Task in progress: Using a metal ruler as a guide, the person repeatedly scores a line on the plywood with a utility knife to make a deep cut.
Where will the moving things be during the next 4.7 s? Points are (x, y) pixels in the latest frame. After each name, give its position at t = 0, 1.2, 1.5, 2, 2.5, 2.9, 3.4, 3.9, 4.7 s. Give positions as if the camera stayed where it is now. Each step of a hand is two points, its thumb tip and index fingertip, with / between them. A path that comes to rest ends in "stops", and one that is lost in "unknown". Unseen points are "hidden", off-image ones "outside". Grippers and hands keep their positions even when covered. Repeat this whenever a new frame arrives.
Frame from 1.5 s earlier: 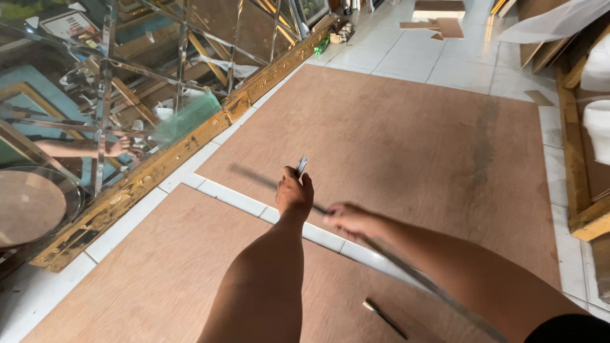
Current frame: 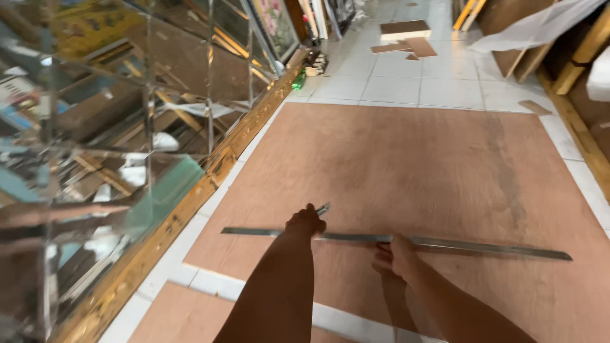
long metal ruler: (393, 242) (339, 242) stops
silver utility knife: (321, 211) (331, 199) stops
left hand: (323, 233)/(312, 219) (319, 171)/(324, 166) (330, 149)/(326, 142) (331, 153)/(323, 137) (330, 142)/(325, 134) (331, 140)/(325, 130) (332, 138)/(325, 129) (331, 144)/(324, 131) (340, 162)/(332, 153)
right hand: (395, 231)/(387, 244) (342, 189)/(354, 177) (345, 207)/(358, 191) (333, 155)/(336, 142) (336, 157)/(338, 145) (337, 158)/(339, 144) (336, 154)/(339, 144) (336, 148)/(337, 138) (344, 183)/(351, 170)

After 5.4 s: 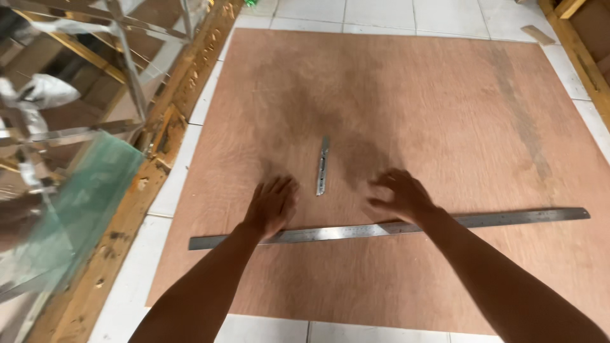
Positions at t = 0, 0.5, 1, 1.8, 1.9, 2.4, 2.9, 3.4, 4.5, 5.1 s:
long metal ruler: (389, 228) (391, 257) (394, 281) (247, 255) (247, 255) (401, 282) (372, 277) (381, 266) (361, 263) (349, 254)
black pen with white cap: hidden hidden hidden (414, 318) outside (422, 284) (376, 274) (401, 269) (437, 248) (453, 256)
left hand: (300, 199)/(301, 189) (213, 250)/(198, 235) (206, 281)/(190, 259) (364, 301)/(370, 260) (403, 312)/(412, 274) (240, 252)/(224, 227) (183, 277)/(145, 270) (186, 254)/(146, 270) (186, 250)/(145, 280) (186, 252)/(144, 278)
right hand: (365, 208)/(371, 187) (382, 269)/(391, 250) (387, 277)/(389, 263) (425, 341)/(422, 318) outside (417, 299)/(410, 291) (367, 292)/(370, 293) (394, 287)/(386, 272) (426, 253)/(413, 256) (437, 265)/(433, 267)

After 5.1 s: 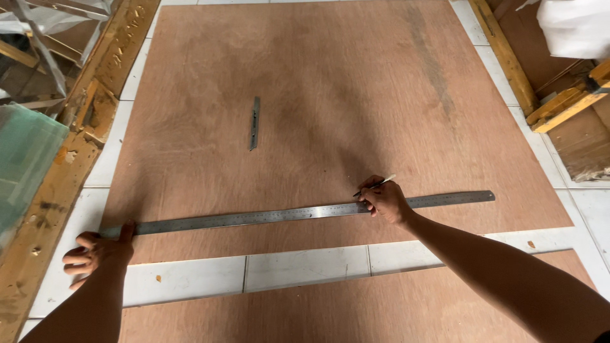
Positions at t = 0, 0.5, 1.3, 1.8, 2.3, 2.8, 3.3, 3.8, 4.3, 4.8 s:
long metal ruler: (305, 213) (303, 213) (308, 211) (308, 211) (309, 211) (309, 209) (301, 201) (299, 148) (307, 72) (315, 58)
black pen with white cap: (375, 186) (378, 188) (376, 188) (375, 189) (375, 188) (378, 179) (344, 193) (337, 145) (342, 73) (328, 63)
left hand: (132, 220)/(92, 249) (130, 222)/(90, 253) (131, 219)/(96, 249) (131, 219)/(93, 251) (132, 218)/(94, 247) (134, 213)/(87, 243) (280, 216)/(269, 181) (218, 186)/(197, 167) (221, 216)/(190, 191) (221, 208)/(196, 189)
right hand: (362, 196)/(359, 198) (367, 201)/(365, 203) (364, 201)/(363, 203) (361, 200)/(361, 204) (363, 200)/(362, 205) (370, 179)/(361, 176) (330, 212)/(331, 202) (318, 161)/(326, 151) (320, 96)/(338, 92) (309, 81)/(326, 78)

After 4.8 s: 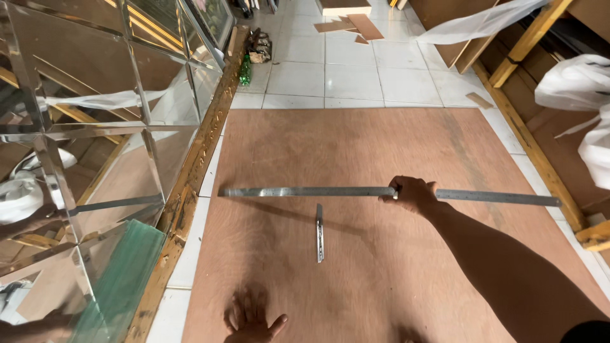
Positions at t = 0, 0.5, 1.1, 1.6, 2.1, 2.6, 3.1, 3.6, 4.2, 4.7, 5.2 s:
long metal ruler: (389, 191) (371, 189) (356, 168) (358, 172) (357, 173) (352, 171) stops
black pen with white cap: (396, 191) (388, 184) (363, 155) (365, 156) (367, 155) (372, 159) (378, 158) (379, 152) (385, 153) stops
left hand: (290, 318)/(263, 292) (292, 229)/(273, 218) (246, 184)/(230, 176) (229, 182)/(221, 182) (196, 173)/(199, 177) (227, 176)/(210, 176) (227, 178)/(211, 182) (232, 173)/(211, 172) (247, 162)/(216, 176) (250, 158)/(213, 170) (248, 162)/(209, 173)
right hand: (379, 205)/(394, 202) (374, 196)/(386, 193) (350, 171)/(353, 157) (353, 171)/(355, 161) (356, 167)/(361, 159) (360, 173)/(360, 158) (376, 172)/(365, 159) (374, 167)/(365, 151) (375, 165)/(371, 151) (376, 168)/(375, 158) (375, 168)/(374, 159)

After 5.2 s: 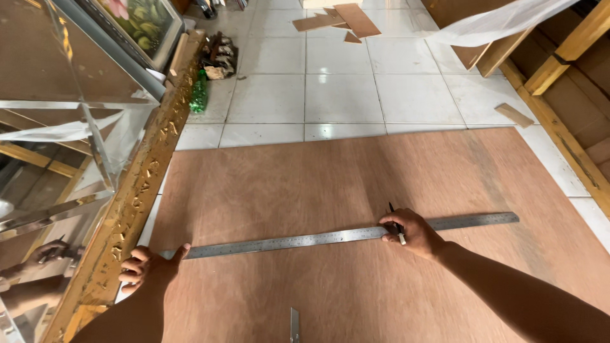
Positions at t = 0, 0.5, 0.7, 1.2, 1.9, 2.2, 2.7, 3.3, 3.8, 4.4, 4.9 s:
long metal ruler: (343, 235) (341, 236) (340, 236) (341, 236) (339, 236) (338, 236) (340, 235) (340, 235) (341, 240) (356, 242) (355, 247)
silver utility knife: (295, 330) (295, 330) (295, 330) (295, 330) (295, 330) (295, 330) (295, 330) (295, 330) outside (327, 288) (359, 221)
black pen with white cap: (397, 224) (407, 201) (397, 206) (413, 207) (410, 211) (410, 211) (409, 213) (412, 208) (366, 232) (382, 235) (374, 228)
left hand: (193, 239)/(137, 262) (194, 241)/(134, 263) (193, 241)/(133, 263) (190, 241)/(136, 265) (190, 242)/(131, 261) (190, 242)/(131, 260) (190, 241)/(135, 263) (200, 235)/(144, 242) outside (313, 270)/(315, 277) (357, 215)/(364, 212)
right hand: (377, 243)/(376, 229) (403, 194)/(385, 196) (382, 212)/(378, 208) (397, 214)/(399, 218) (392, 220)/(397, 225) (393, 218)/(398, 223) (393, 220)/(397, 227) (396, 214)/(394, 219) (366, 253)/(351, 237) (367, 256)/(363, 233) (358, 237)/(349, 228)

